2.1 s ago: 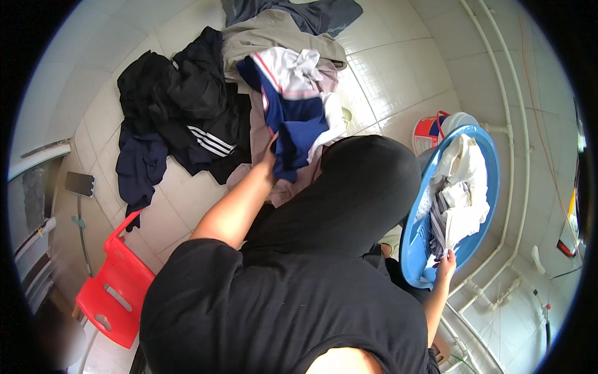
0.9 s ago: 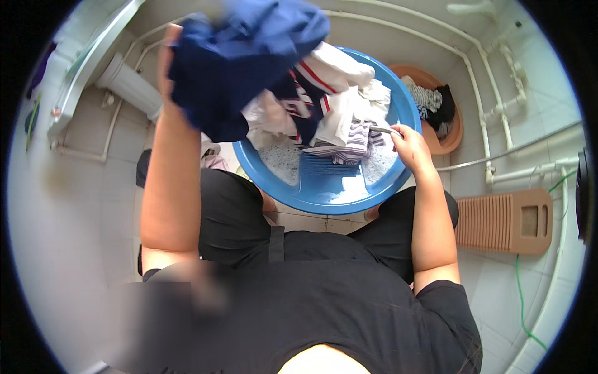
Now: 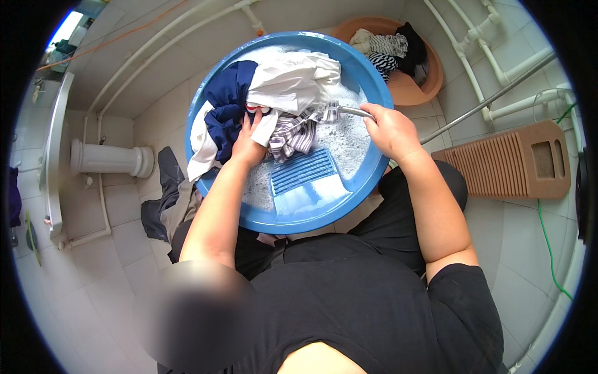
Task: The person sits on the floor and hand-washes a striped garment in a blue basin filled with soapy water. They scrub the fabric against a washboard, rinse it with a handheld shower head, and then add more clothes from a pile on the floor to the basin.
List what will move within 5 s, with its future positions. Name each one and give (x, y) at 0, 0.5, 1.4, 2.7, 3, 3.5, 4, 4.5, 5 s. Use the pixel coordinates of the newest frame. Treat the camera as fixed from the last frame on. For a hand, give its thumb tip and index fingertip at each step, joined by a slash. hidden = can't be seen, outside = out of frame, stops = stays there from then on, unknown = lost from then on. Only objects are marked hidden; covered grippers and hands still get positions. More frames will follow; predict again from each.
navy and white garment with red trim: (229, 108) (230, 101) (226, 96) (234, 100) (238, 101) (237, 94) stops
metal shower hose: (354, 112) (351, 113) (349, 108) hidden (340, 112) (338, 111) (346, 112) (353, 114) (356, 114)
left hand: (268, 139)/(264, 111) (269, 134)/(262, 107) (279, 101)/(266, 80) (243, 149)/(241, 123) (244, 135)/(234, 123) (292, 149)/(292, 125) (294, 138)/(285, 129) (291, 142)/(289, 144) (293, 141)/(292, 143)

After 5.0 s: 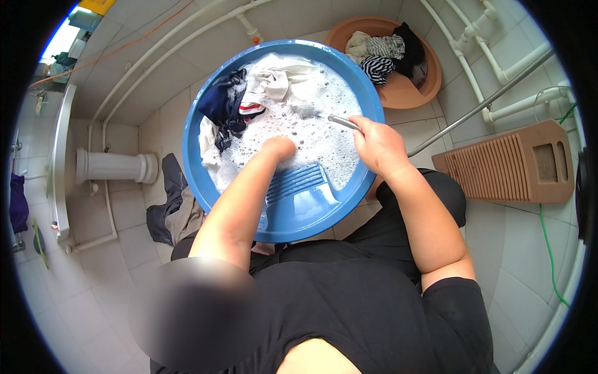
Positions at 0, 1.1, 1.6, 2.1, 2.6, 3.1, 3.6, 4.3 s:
purple and white striped garment: hidden (224, 98) (254, 123) (287, 118) (249, 117) (202, 94) (286, 164) (297, 152)
metal shower hose: (343, 122) (340, 117) (341, 120) (340, 120) (340, 117) (341, 121) (337, 122) (399, 96)
left hand: (288, 149)/(287, 151) (171, 69)/(176, 59) (212, 89)/(223, 86) (299, 135)/(277, 116) (230, 92)/(236, 83) (109, 79)/(130, 47) (278, 147)/(274, 138) (292, 148)/(279, 137)
right hand: (358, 131)/(353, 119) (352, 123)/(347, 113) (355, 126)/(349, 115) (355, 130)/(350, 118) (351, 123)/(346, 112) (354, 126)/(349, 115) (351, 128)/(347, 116) (408, 104)/(410, 94)

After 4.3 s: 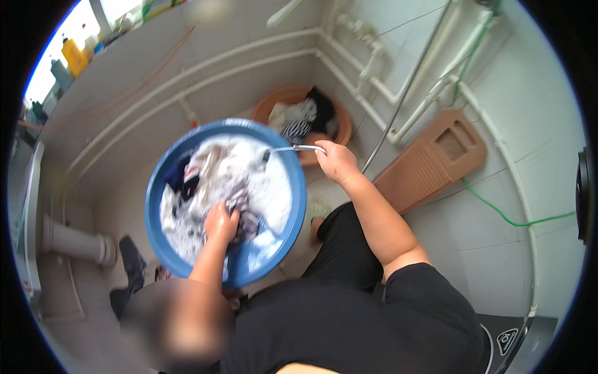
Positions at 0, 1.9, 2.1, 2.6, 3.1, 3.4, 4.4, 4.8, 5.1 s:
purple and white striped garment: (241, 213) (237, 214) (243, 208) (227, 217) (220, 205) (218, 204) (239, 216) (234, 224) (235, 228)
metal shower hose: (307, 148) (428, 11) (352, 63) (306, 140) stops
left hand: (236, 212)/(224, 205) (229, 210)/(219, 207) (232, 212)/(223, 203) (236, 226)/(216, 205) (225, 213)/(205, 204) (223, 209)/(212, 205) (229, 217)/(212, 215) (212, 208)/(212, 210) (218, 210)/(222, 214)
right hand: (317, 152)/(318, 144) (444, 24)/(457, 5) (360, 68)/(366, 57) (231, 218)/(222, 198) (222, 203)/(230, 191) (229, 202)/(229, 194) (240, 194)/(248, 174) (228, 205)/(232, 203) (229, 211)/(236, 206)

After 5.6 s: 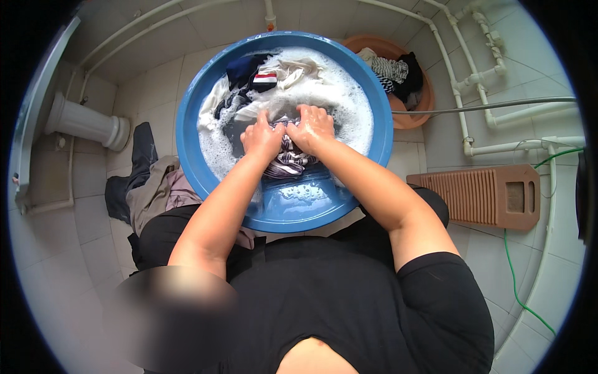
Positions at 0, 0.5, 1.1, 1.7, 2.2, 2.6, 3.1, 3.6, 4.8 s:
purple and white striped garment: (288, 152) (286, 164) (292, 164) (287, 121) (293, 131) (296, 120) (284, 118) (290, 150) (286, 169)
left hand: (282, 127)/(275, 129) (284, 134)/(275, 136) (287, 153)/(280, 154) (239, 121)/(229, 112) (281, 140)/(270, 121) (276, 138)/(262, 113) (267, 113)/(270, 90) (260, 140)/(255, 129) (277, 142)/(272, 144)
right hand: (289, 126)/(300, 120) (290, 142)/(299, 137) (289, 169)/(296, 156) (333, 107)/(340, 99) (315, 126)/(321, 121) (302, 98)/(296, 103) (319, 108)/(308, 112) (298, 125)/(307, 121) (280, 148)/(292, 146)

